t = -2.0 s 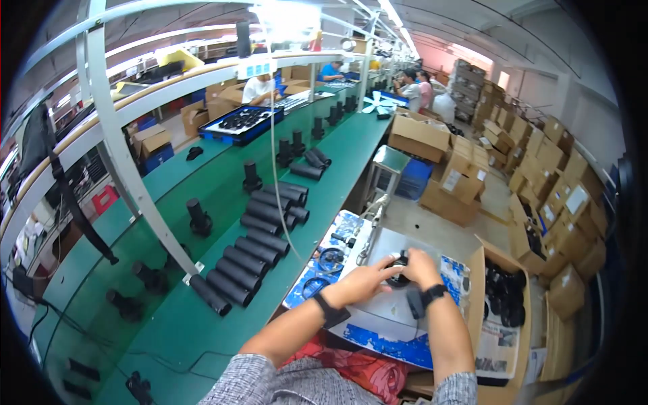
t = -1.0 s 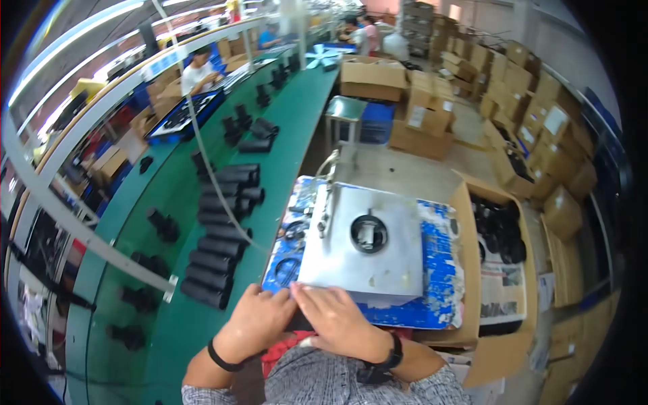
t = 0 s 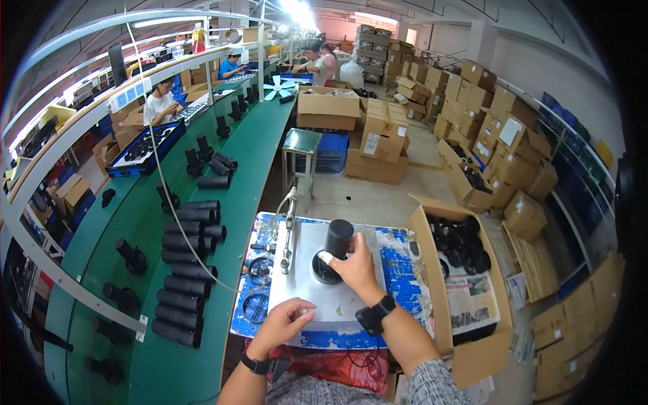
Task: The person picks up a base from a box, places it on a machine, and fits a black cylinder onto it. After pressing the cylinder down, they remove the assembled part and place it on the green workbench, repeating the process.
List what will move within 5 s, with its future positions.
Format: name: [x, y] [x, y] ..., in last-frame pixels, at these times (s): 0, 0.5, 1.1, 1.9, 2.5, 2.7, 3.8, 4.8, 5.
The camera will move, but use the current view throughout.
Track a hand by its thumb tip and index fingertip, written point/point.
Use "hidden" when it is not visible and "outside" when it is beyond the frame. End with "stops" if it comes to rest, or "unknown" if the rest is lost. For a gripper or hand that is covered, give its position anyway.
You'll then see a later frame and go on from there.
black cylinder: [337, 243] [334, 254] [334, 251] [329, 252] [340, 326] [293, 349] [93, 370] hidden hidden
black ring base: [327, 267] [327, 267] [327, 267] [327, 267] [302, 291] [287, 320] [110, 371] hidden hidden
left hand: [313, 315]/[314, 309] [312, 316]/[313, 310] [312, 316]/[312, 312] [258, 252]/[253, 249] [270, 357]/[264, 352] [300, 376]/[294, 377] [95, 359]/[82, 364] [320, 303]/[320, 297] [334, 313]/[336, 306]
right hand: [324, 257]/[346, 241] [324, 268]/[339, 243] [327, 263]/[340, 240] [322, 267]/[338, 248] [333, 321]/[340, 301] [298, 355]/[295, 356] [379, 321]/[382, 316] [452, 285]/[452, 278] [441, 289]/[445, 288]

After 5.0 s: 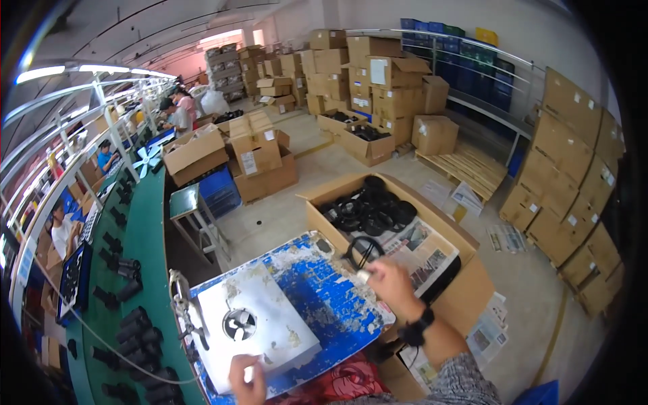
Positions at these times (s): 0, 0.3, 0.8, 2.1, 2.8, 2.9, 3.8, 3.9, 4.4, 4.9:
black ring base: [364, 253] [281, 352] [267, 377] [245, 316] [243, 321] [243, 321] [241, 321] [242, 322] [242, 326] [249, 326]
left hand: [264, 363]/[261, 357] [305, 363]/[286, 348] [267, 378]/[258, 367] [239, 323]/[229, 316] [190, 334]/[182, 319] [190, 335]/[182, 320] [251, 351]/[242, 335] [250, 353]/[243, 336] [251, 360]/[243, 341] [261, 368]/[252, 346]
right hand: [364, 278]/[369, 274] [284, 369]/[286, 363] [282, 368]/[268, 355] [254, 319]/[249, 294] [250, 338]/[241, 300] [250, 338]/[241, 300] [256, 339]/[239, 298] stops

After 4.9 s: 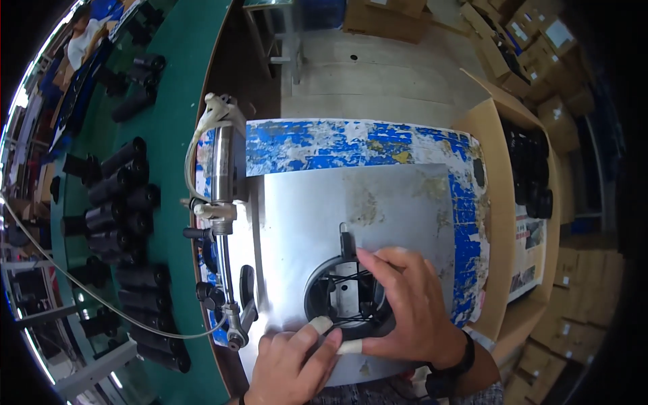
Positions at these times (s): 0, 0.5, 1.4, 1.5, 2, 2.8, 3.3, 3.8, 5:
black ring base: [348, 298] [346, 302] [337, 257] [337, 256] [340, 258] [346, 247] [340, 330] stops
black cylinder: hidden hidden hidden hidden hidden outside outside [136, 400] [378, 329]
left hand: [327, 356]/[337, 336] [337, 349]/[335, 323] [334, 299]/[343, 277] [336, 298]/[345, 280] [342, 297]/[345, 277] [349, 284]/[345, 267] outside [134, 391]/[116, 386] unknown
right hand: [357, 335]/[365, 251] [349, 331]/[364, 247] [347, 224]/[346, 204] [349, 223]/[347, 203] [355, 222]/[352, 209] [361, 221]/[362, 196] [414, 239]/[428, 219] [418, 297]/[424, 295] [343, 298]/[398, 239]

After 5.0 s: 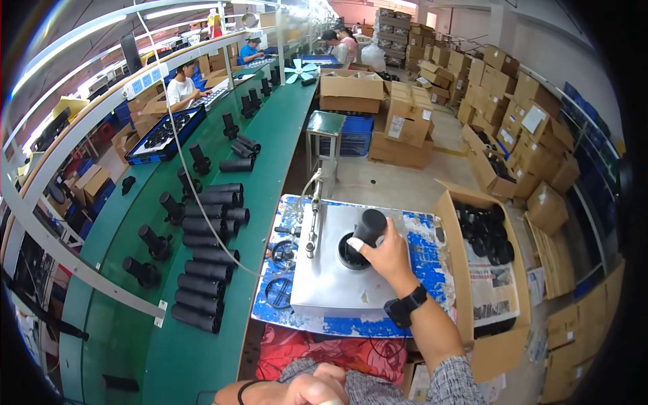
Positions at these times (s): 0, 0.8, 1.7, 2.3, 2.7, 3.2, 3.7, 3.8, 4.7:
black ring base: [355, 251] [355, 251] [377, 201] [153, 268] hidden hidden hidden hidden [148, 264]
black cylinder: [369, 230] [361, 234] [422, 194] [139, 253] hidden hidden hidden hidden [136, 254]
black ring base: hidden hidden hidden hidden hidden [488, 253] [468, 243] [457, 245] [338, 305]
left hand: outside [276, 232]/[269, 233] [271, 324]/[265, 313] [152, 265]/[134, 248] [133, 261]/[127, 257] [153, 279]/[146, 278] [313, 307]/[312, 302] [341, 296]/[344, 290] [338, 309]/[330, 291]
right hand: [356, 243]/[377, 221] [350, 247]/[366, 222] [378, 221]/[392, 189] [334, 337]/[336, 313] [439, 312]/[445, 301] [476, 260]/[485, 248] [457, 263]/[468, 248] [437, 277]/[452, 255] [350, 311]/[357, 291]

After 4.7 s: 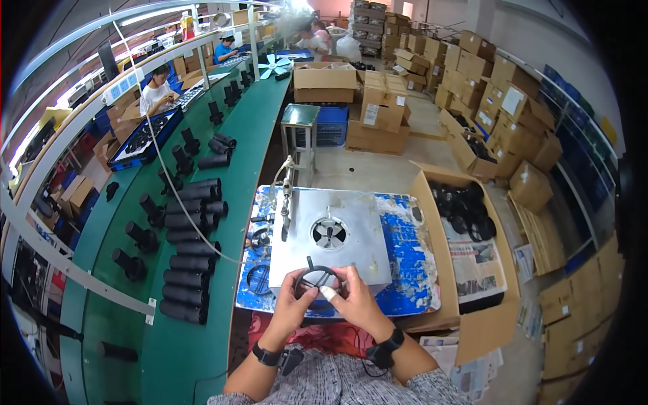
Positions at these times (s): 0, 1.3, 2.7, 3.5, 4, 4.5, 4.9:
black ring base: [317, 287] [330, 232] [330, 231] [338, 229] [331, 232] stops
black cylinder: [118, 351] [118, 351] [118, 351] [118, 351] [114, 327] [178, 319] [352, 206]
left hand: [317, 290]/[309, 273] [293, 233]/[292, 227] [330, 250]/[331, 238] [325, 257]/[326, 241] [111, 323]/[99, 317] [210, 324]/[176, 306] [304, 259]/[301, 252]
right hand: [328, 291]/[334, 271] [329, 247]/[338, 213] [336, 223]/[339, 210] [342, 224]/[346, 216] [353, 266]/[357, 263] [311, 308]/[312, 292] [338, 226]/[348, 206]

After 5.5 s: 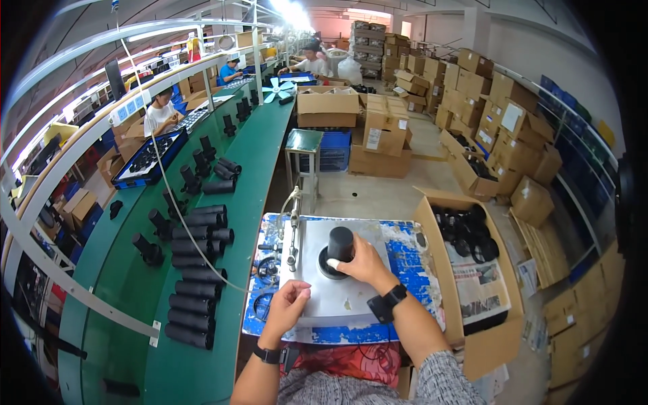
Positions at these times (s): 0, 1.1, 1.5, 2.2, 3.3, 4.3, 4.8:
black ring base: [335, 262] [335, 262] [266, 318] hidden hidden [154, 276] [154, 276]
black cylinder: [340, 246] [345, 246] [260, 323] hidden hidden [142, 265] [142, 265]
black ring base: hidden hidden hidden hidden [468, 247] [322, 307] [336, 265]
left hand: [309, 292]/[309, 288] [258, 258]/[256, 251] [275, 325]/[248, 301] [135, 273]/[122, 271] [302, 335]/[304, 332] [322, 312]/[313, 290] [332, 268]/[321, 257]
right hand: [334, 263]/[347, 238] [334, 257]/[347, 236] [275, 330]/[266, 297] [433, 315]/[438, 306] [453, 266]/[464, 252] [332, 314]/[335, 291] [340, 272]/[351, 252]

